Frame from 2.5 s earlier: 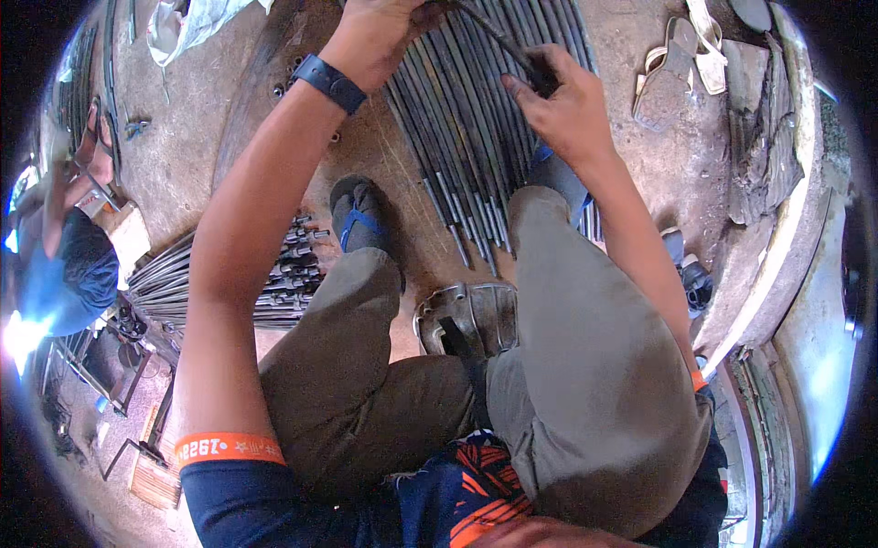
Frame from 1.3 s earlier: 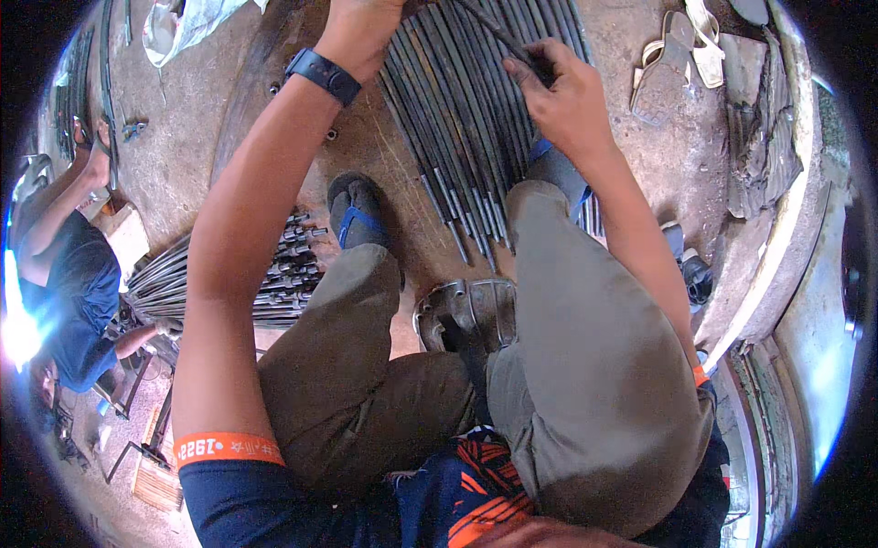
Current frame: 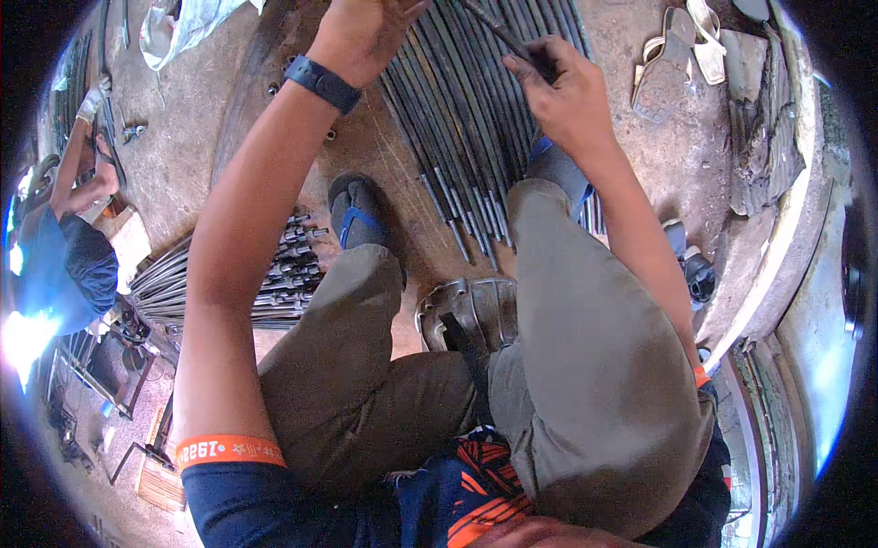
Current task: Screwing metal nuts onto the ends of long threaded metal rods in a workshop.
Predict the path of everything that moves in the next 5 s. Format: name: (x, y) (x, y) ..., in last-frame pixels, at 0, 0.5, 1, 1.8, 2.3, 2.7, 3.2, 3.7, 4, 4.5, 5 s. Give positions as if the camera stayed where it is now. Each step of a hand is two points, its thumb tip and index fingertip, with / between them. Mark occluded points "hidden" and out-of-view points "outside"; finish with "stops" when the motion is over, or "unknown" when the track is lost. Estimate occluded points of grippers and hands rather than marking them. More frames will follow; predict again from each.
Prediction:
long threaded metal rod: (527, 56) (528, 57) (529, 59) (529, 57) (530, 58) (524, 54) (646, 194) (630, 231) (630, 221) (672, 239) (751, 193)
right hand: (508, 62)/(526, 54) (508, 64)/(525, 53) (512, 65)/(527, 53) (510, 65)/(527, 52) (512, 65)/(528, 53) (506, 62)/(522, 51) (640, 214)/(666, 204) (657, 287)/(652, 286) (665, 278)/(663, 271) (718, 328)/(720, 320) (800, 316)/(808, 312)

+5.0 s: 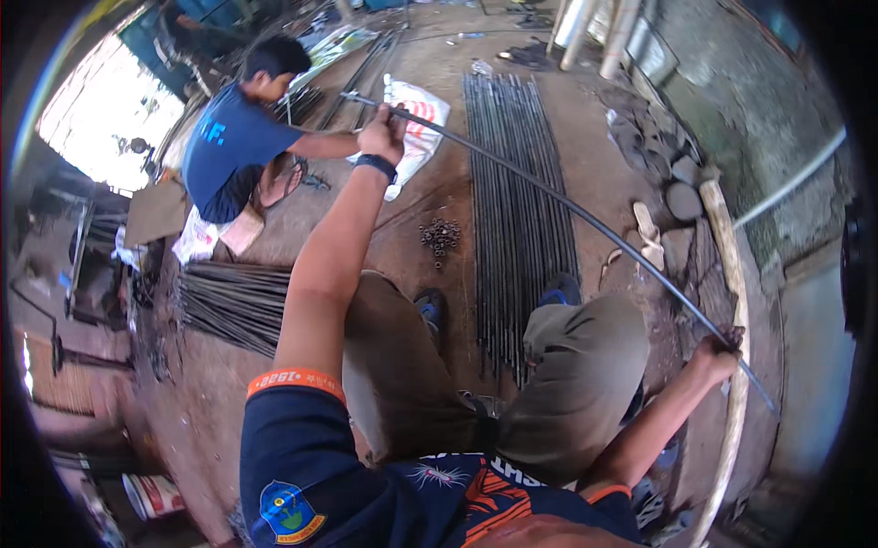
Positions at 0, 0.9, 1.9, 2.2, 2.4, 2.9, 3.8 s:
long threaded metal rod: (576, 208) (615, 113) (616, 6) (595, 30) (580, 56) (555, 150) (557, 208)
metal hex nut: (353, 96) hidden hidden hidden (667, 277) (666, 394) hidden
left hand: (381, 106)/(387, 105) (408, 140)/(411, 147) (577, 102)/(582, 88) (579, 95)/(583, 85) (570, 99)/(578, 90) (521, 91)/(528, 80) (522, 145)/(526, 141)
right hand: (738, 343)/(739, 329) (680, 95)/(683, 96) (591, 27)/(622, 1) (592, 38)/(607, 8) (588, 83)/(597, 45) (573, 198)/(571, 167) (590, 311)/(591, 297)

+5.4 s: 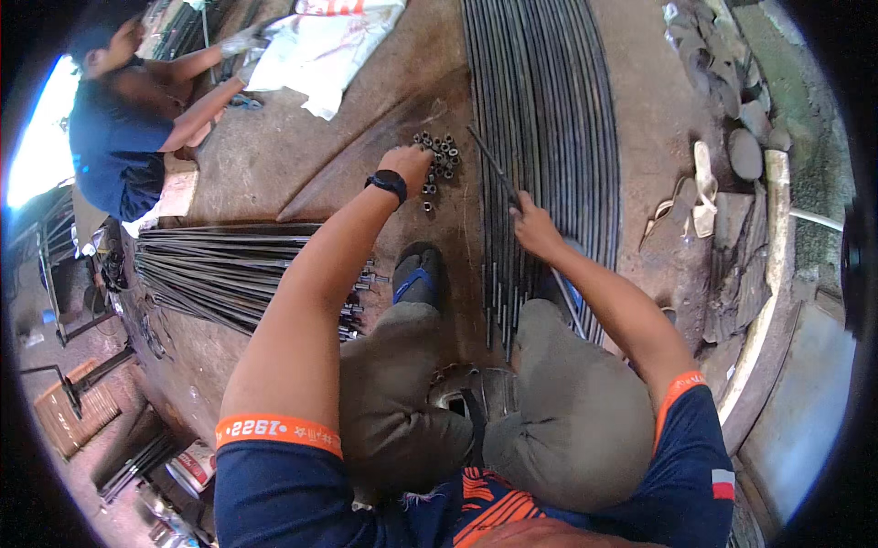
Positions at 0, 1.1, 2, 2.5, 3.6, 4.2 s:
long threaded metal rod: (546, 260) (521, 234) (521, 211) (538, 195) (554, 197) (556, 197)
metal hex nut: hidden (467, 151) (479, 148) (501, 140) (519, 136) (520, 136)
left hand: (416, 175)/(422, 168) (470, 131)/(474, 137) (483, 141)/(477, 150) (505, 124)/(509, 123) (521, 126)/(503, 138) (528, 119)/(510, 138)
right hand: (511, 210)/(517, 196) (515, 236)/(520, 230) (514, 214)/(516, 204) (520, 195)/(530, 187) (537, 194)/(544, 188) (546, 198)/(548, 185)

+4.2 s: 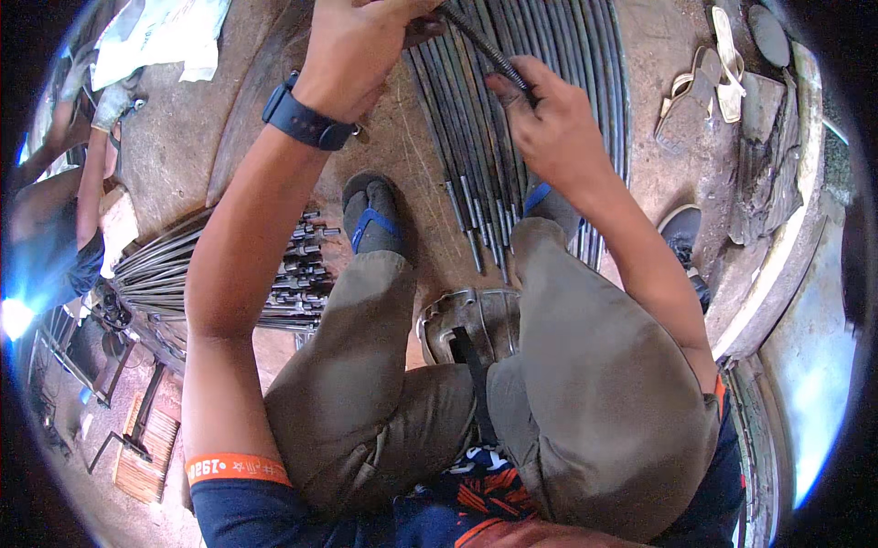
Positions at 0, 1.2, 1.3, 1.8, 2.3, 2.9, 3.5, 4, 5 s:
metal hex nut: (436, 5) hidden hidden hidden hidden (423, 8) (446, 36) (421, 10) (420, 11)
left hand: outside/(421, 14) outside/(415, 22) outside/(415, 19) outside/(380, 20) outside/(392, 29) outside/(388, 7) (443, 7)/(400, 28) outside/(400, 14) outside/(394, 39)
right hand: (507, 92)/(506, 69) (492, 93)/(497, 80) (491, 92)/(498, 77) (489, 89)/(493, 77) (487, 98)/(489, 89) (511, 105)/(494, 129) (494, 109)/(492, 92) (487, 109)/(484, 118) (485, 107)/(488, 97)

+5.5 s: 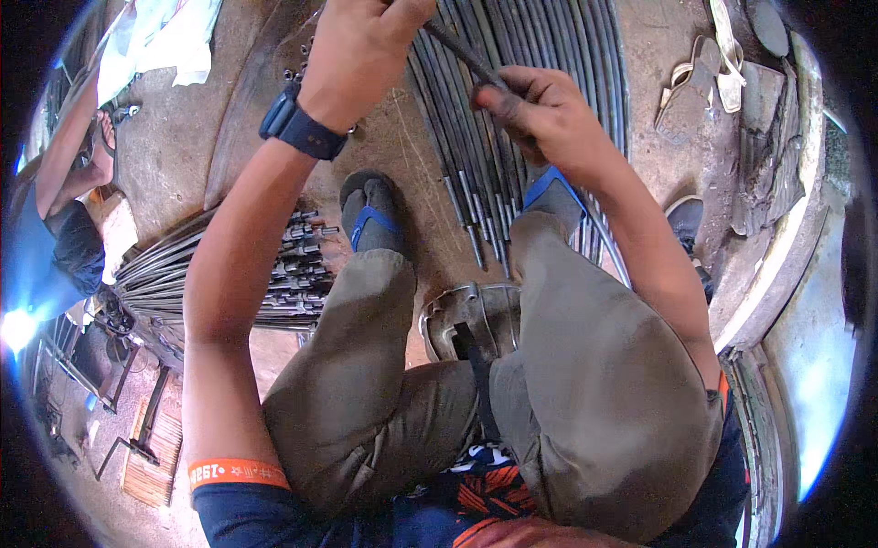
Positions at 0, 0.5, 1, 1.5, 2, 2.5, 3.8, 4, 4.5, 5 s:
long threaded metal rod: (502, 88) (508, 85) (499, 65) (518, 98) (522, 83) (538, 107) (528, 85) (527, 75) (521, 70) (512, 60)
metal hex nut: (424, 21) (411, 2) (427, 8) (427, 9) outside (448, 9) hidden hidden hidden hidden
left hand: outside/(387, 42) outside/(369, 9) outside/(377, 33) outside/(382, 26) outside/(391, 18) outside/(392, 13) outside/(399, 17) outside/(397, 19) outside/(400, 16) outside/(394, 4)
right hand: (481, 98)/(479, 93) (477, 99)/(478, 97) (494, 75)/(495, 67) (493, 100)/(495, 83) (492, 93)/(509, 78) (516, 76)/(500, 98) (507, 81)/(509, 52) (510, 80)/(513, 50) (504, 85)/(494, 92) (516, 90)/(511, 43)

